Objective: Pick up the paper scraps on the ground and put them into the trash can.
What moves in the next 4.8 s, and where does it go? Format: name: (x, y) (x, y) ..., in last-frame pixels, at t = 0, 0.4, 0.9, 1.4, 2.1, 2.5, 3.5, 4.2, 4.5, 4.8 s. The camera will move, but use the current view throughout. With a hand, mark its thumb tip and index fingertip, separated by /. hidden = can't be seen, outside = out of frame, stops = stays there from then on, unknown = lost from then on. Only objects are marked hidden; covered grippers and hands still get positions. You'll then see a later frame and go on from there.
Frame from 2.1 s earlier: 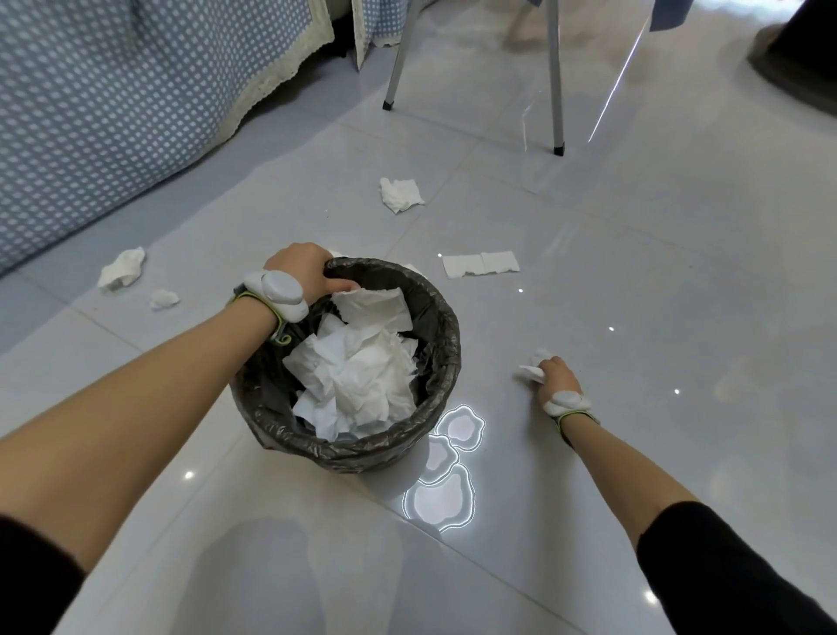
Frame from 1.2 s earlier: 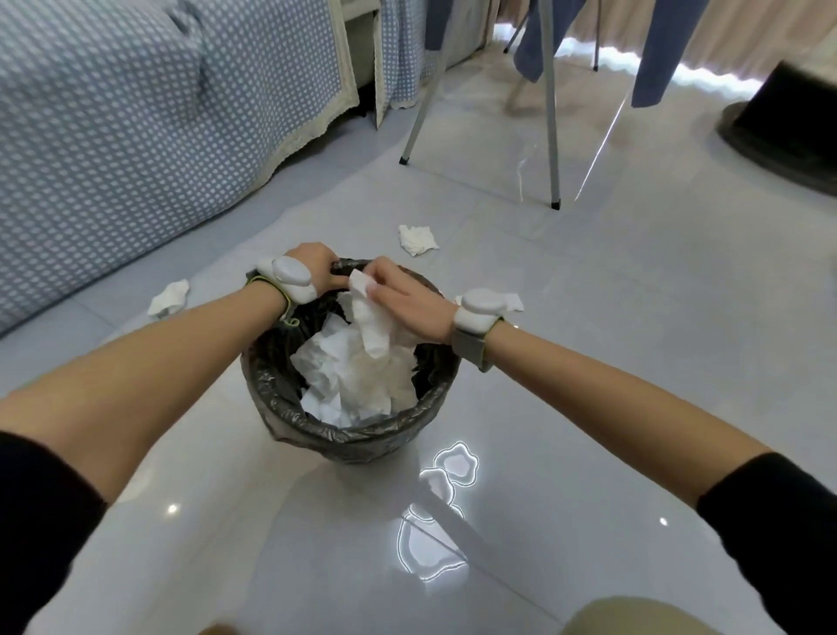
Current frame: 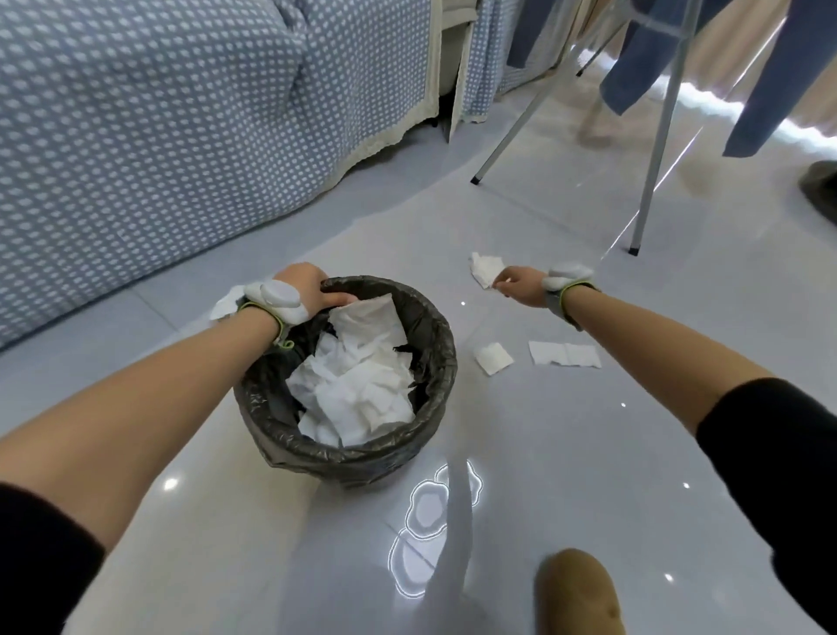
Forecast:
trash can with black liner: (347, 380) (406, 364) (421, 346) (436, 347) (431, 346) (421, 346) (247, 388) (254, 393) stops
long flat tissue strip: (565, 354) (551, 352) (510, 303) (507, 292) (502, 268) hidden hidden hidden hidden hidden
crumpled squarish tissue: (487, 270) (487, 270) (487, 270) (488, 270) (469, 264) hidden hidden hidden hidden hidden
small flat square tissue: (493, 357) (493, 357) (493, 357) (493, 357) (493, 357) (493, 357) (430, 327) (379, 277) (292, 310) hidden
ragged white tissue: hidden hidden hidden hidden hidden hidden (389, 346) (364, 289) (265, 323) hidden
left hand: (355, 296)/(312, 302) (415, 289)/(383, 294) (430, 275)/(398, 274) (436, 274)/(409, 276) (430, 272)/(409, 278) (426, 272)/(396, 279) (241, 303)/(198, 321) (238, 308)/(197, 327) (222, 308)/(196, 327) (240, 308)/(197, 329)
right hand: (499, 287)/(496, 289) (549, 352)/(573, 340) (516, 313)/(512, 297) (495, 305)/(483, 287) (468, 213)/(486, 229) (488, 209)/(458, 249) (410, 351)/(418, 340) (373, 270)/(368, 276) (262, 284)/(265, 300) (318, 229)/(306, 224)

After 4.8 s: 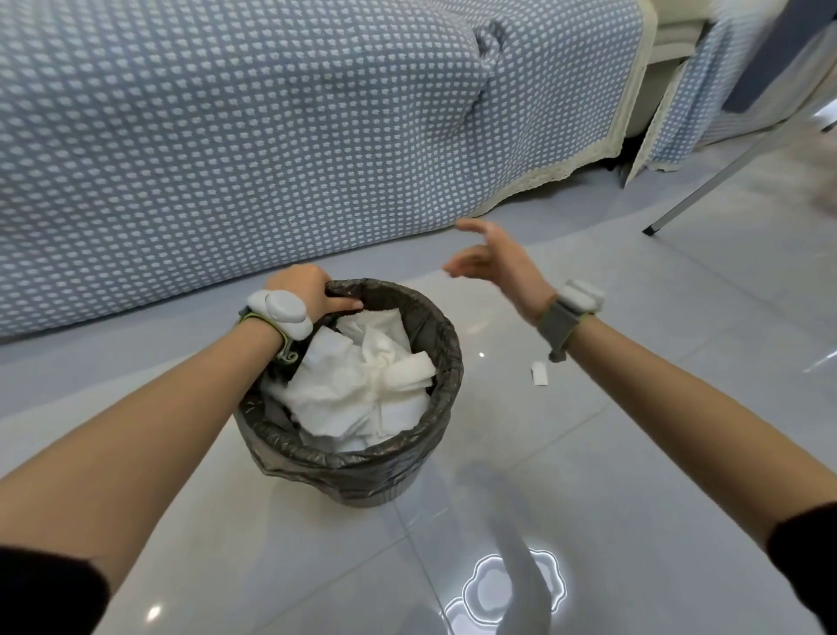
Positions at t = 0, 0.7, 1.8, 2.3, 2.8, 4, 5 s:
trash can with black liner: (351, 390) (352, 389) (322, 394) (181, 377) (179, 367) (160, 351) (158, 365)
crumpled oblong tissue: (358, 299) (358, 299) (358, 299) (358, 299) (358, 299) (353, 321) hidden
small tissue wad: (374, 343) (374, 343) (374, 343) (374, 343) (374, 343) (347, 327) hidden
left hand: (361, 301)/(318, 309) (362, 300)/(320, 308) (330, 301)/(275, 292) (194, 288)/(135, 283) (183, 286)/(123, 286) (140, 277)/(73, 282) (132, 289)/(67, 299)
right hand: (460, 233)/(449, 228) (539, 406)/(536, 385) (329, 433)/(336, 419) (183, 258)/(173, 271) (273, 254)/(267, 261) (349, 327)/(359, 321) (148, 254)/(141, 236)

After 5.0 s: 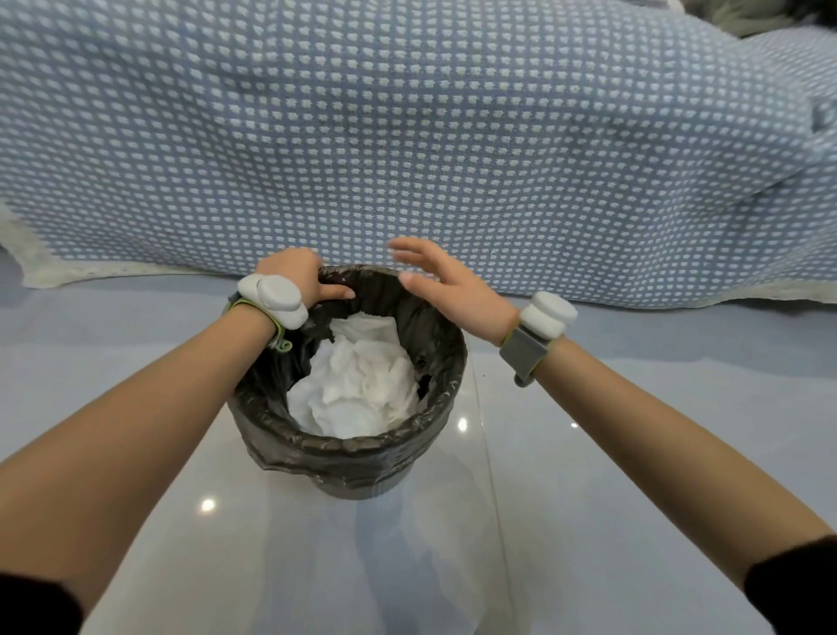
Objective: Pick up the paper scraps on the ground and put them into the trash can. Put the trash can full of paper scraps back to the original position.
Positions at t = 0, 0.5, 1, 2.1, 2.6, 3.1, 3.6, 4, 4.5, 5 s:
trash can with black liner: (349, 377) (342, 382) (341, 364) hidden hidden hidden hidden outside outside outside
left hand: (354, 292)/(306, 287) (313, 301)/(299, 298) (264, 324)/(261, 312) unknown
right hand: (402, 279)/(395, 253) (424, 324)/(421, 325) (425, 325)/(435, 329) unknown

